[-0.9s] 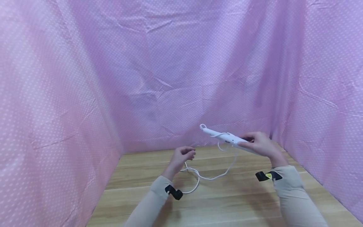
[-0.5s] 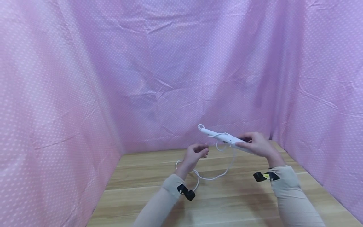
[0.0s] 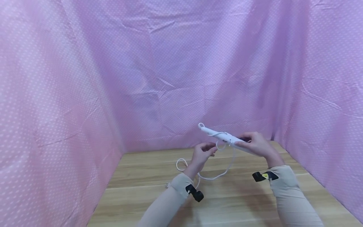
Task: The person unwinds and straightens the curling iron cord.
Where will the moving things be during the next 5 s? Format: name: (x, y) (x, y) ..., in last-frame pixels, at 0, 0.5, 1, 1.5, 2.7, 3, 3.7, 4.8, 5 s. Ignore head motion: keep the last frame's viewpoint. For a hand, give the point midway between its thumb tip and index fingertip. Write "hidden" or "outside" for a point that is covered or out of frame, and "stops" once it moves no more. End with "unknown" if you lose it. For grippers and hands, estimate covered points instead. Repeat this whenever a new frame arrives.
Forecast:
white curling iron with cord: (230, 139) (230, 141) (236, 144) (238, 158) (247, 146) (246, 150) (245, 155) (246, 166) (247, 166)
left hand: (216, 148) (216, 148) (201, 146) (180, 136) (164, 156) (167, 161) (170, 164) (176, 178) (174, 179)
right hand: (236, 142) (236, 144) (241, 147) (244, 158) (254, 148) (252, 151) (250, 157) (251, 169) (251, 168)

